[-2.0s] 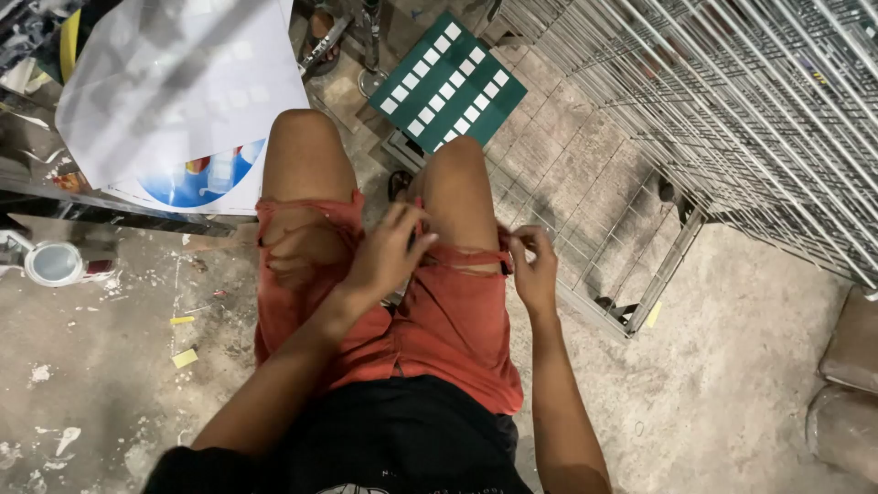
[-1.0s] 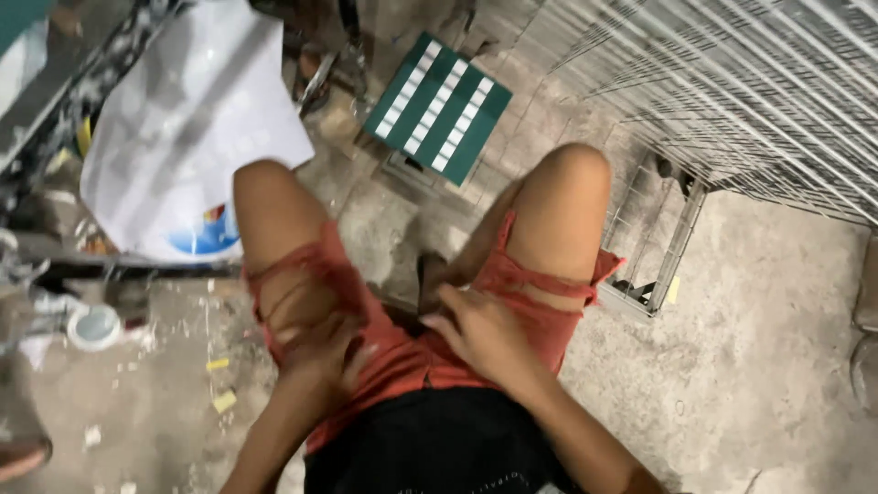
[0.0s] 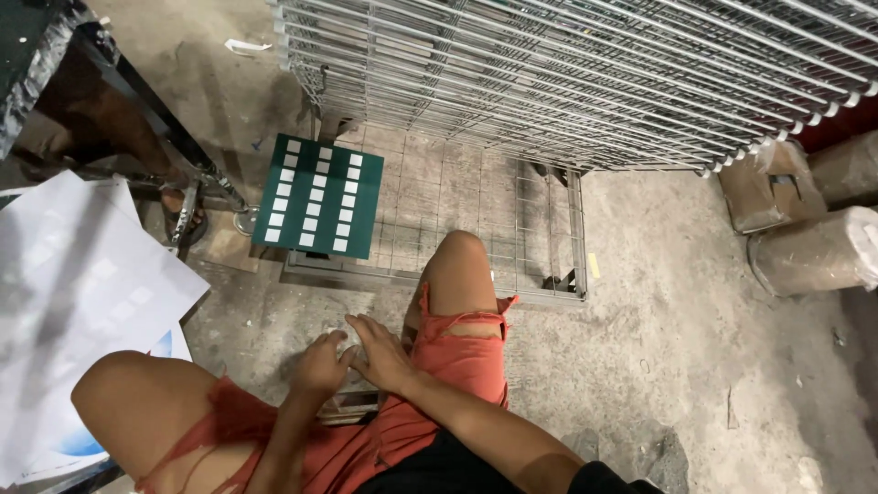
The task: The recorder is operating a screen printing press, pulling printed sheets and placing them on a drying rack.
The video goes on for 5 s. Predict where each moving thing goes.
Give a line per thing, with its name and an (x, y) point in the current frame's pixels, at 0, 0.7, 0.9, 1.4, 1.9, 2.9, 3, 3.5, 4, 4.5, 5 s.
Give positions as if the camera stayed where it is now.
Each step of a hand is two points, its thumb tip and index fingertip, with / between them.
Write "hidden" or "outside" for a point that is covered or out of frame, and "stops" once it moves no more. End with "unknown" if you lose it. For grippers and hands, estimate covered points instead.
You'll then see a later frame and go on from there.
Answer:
left hand: (355, 347)/(343, 331) (338, 336)/(335, 335) (339, 341)/(337, 336) (343, 339)/(336, 343) (343, 348)/(318, 326) (349, 350)/(337, 349) (350, 350)/(336, 350) (244, 337)/(238, 325) outside outside (146, 422)/(118, 407)
right hand: (351, 359)/(349, 315) (342, 344)/(342, 312) (344, 344)/(342, 314) (341, 343)/(340, 317) (345, 348)/(337, 318) (344, 357)/(339, 345) (345, 357)/(341, 347) (328, 362)/(332, 350) (327, 374)/(328, 366) (329, 372)/(332, 365) (333, 377)/(339, 368)

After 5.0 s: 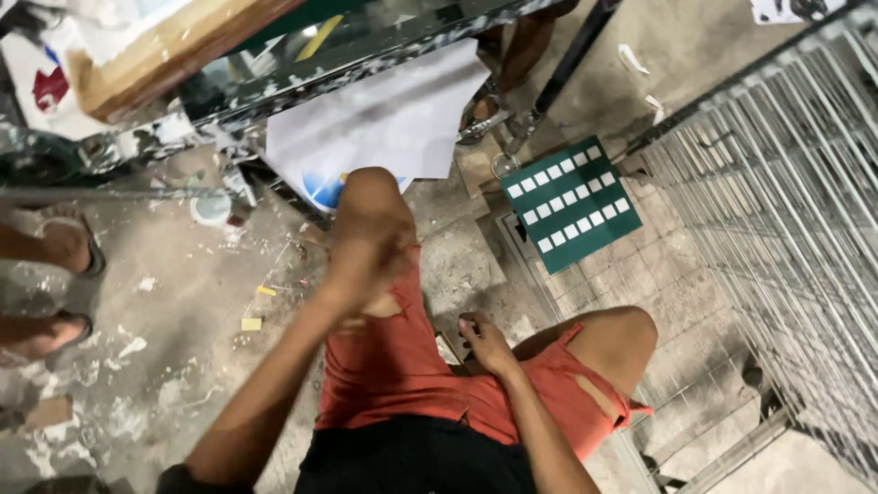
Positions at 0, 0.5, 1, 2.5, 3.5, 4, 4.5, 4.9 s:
left hand: (408, 236)/(408, 212) (478, 316)/(474, 303) (487, 314)/(476, 302) (500, 290)/(499, 244) (497, 277)/(492, 236) (489, 309)/(519, 294) (495, 312)/(520, 300) (490, 300)/(520, 289)
right hand: (463, 321)/(465, 319) (463, 324)/(467, 318) (471, 321)/(471, 313) (493, 296)/(523, 273) (499, 281)/(524, 260) (490, 41)/(498, 30) outside outside

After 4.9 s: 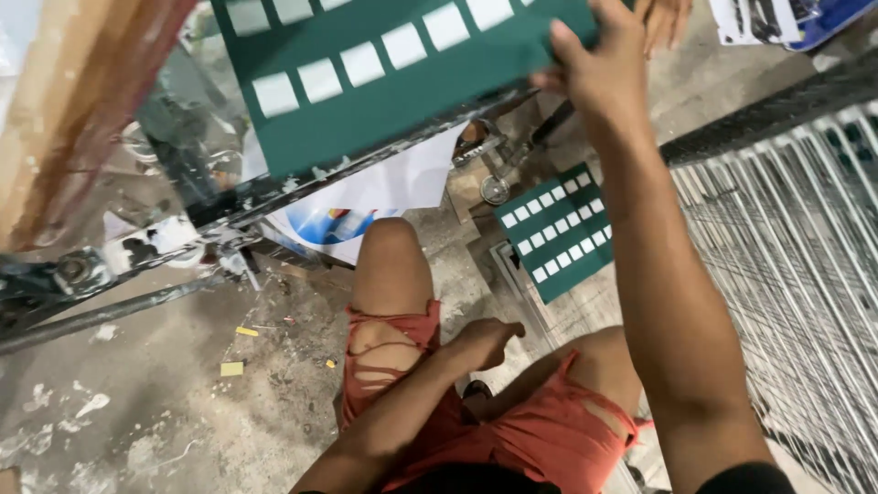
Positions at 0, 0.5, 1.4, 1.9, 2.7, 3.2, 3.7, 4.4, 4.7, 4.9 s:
green sheet with white squares: (391, 48) (634, 345) (665, 398) (583, 330) (572, 320) (576, 313) (691, 244) (655, 188) (649, 188) (643, 189)
left hand: (490, 346)/(520, 332) (450, 293)/(474, 287) (443, 374)/(478, 337) (414, 351)/(439, 305) (416, 339)/(433, 297) (426, 326)/(447, 283) (450, 261)/(519, 255) (573, 307)/(572, 275) (570, 305)/(564, 281) (571, 304)/(566, 284)
right hand: (555, 25)/outside (857, 372)/(839, 353) outside outside/(723, 433) (700, 480)/(693, 434) (700, 471)/(697, 425) (719, 373)/(720, 333) (653, 316)/(670, 282) (647, 320)/(664, 287) (644, 321)/(657, 289)

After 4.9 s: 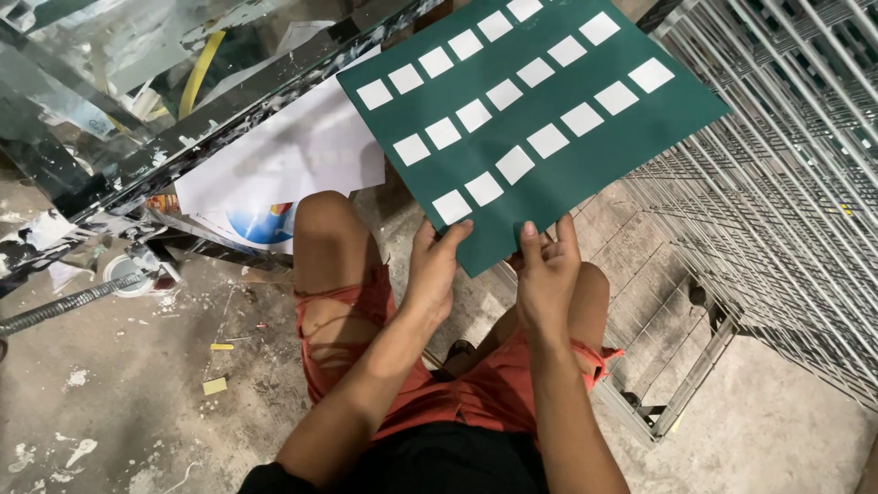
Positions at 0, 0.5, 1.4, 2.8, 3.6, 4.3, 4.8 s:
green sheet with white squares: (505, 97) (505, 99) (702, 257) (587, 233) (579, 226) stops
left hand: (466, 223)/(465, 208) (467, 222)/(468, 210) (408, 264)/(419, 251) (413, 311)/(424, 288) (418, 307)/(429, 284) (463, 265)/(482, 249) (438, 259)/(452, 239)
right hand: (528, 222)/(541, 192) (526, 223)/(538, 195) (743, 387)/(748, 360) (611, 284)/(612, 281) (592, 290)/(599, 286) (504, 304)/(498, 298) (508, 242)/(498, 233)

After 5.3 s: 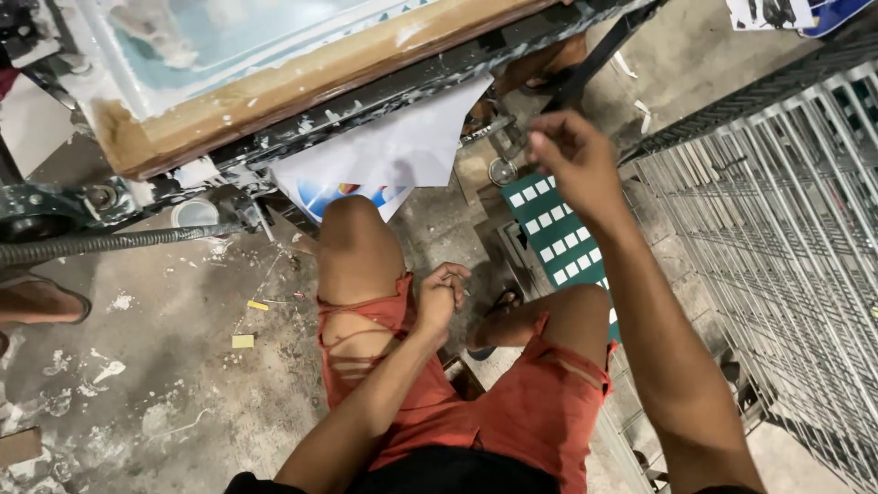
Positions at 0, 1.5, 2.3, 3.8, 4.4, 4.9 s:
green sheet with white squares: hidden (354, 28) (611, 362) (609, 312) (614, 318) (651, 357)
left hand: (453, 294)/(468, 276) (466, 275)/(474, 274) (444, 259)/(480, 274) (508, 299)/(522, 277) (503, 307)/(521, 286) (557, 329)/(572, 307)
right hand: (533, 138)/(531, 128) (557, 4)/(553, 4) (805, 418)/(796, 394) (672, 448)/(659, 419) (656, 439)/(651, 418) (655, 471)/(652, 455)

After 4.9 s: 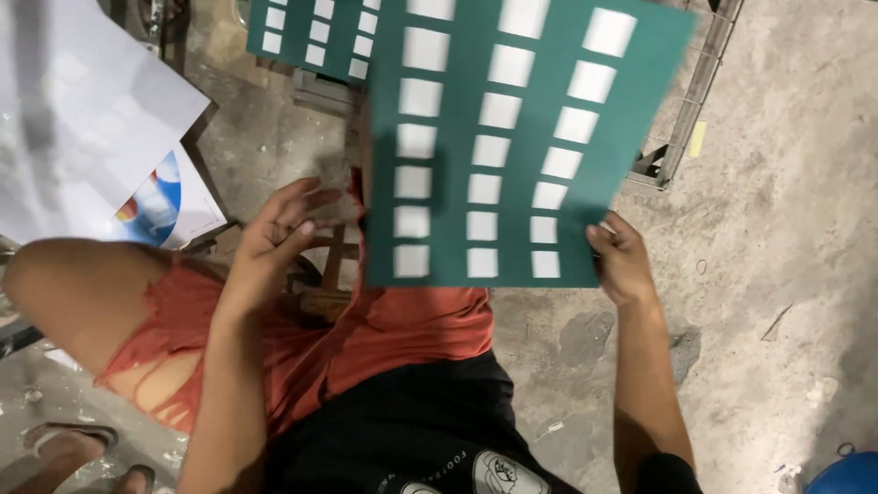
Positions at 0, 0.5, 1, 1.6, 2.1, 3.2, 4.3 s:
green sheet with white squares: (499, 117) (633, 65) (607, 19) (595, 15) (594, 35) stops
left hand: (316, 226)/(318, 180) (309, 252)/(326, 223) (347, 242)/(350, 228) (358, 246)/(353, 238) (357, 247)/(357, 239) (352, 247)/(353, 244) (352, 263)/(358, 243)
right hand: (591, 227)/(586, 208) (683, 153)/(680, 143) (661, 93)/(658, 86) (650, 83)/(645, 76) (645, 90)/(662, 75) (299, 202)/(302, 196) (340, 226)/(345, 220)

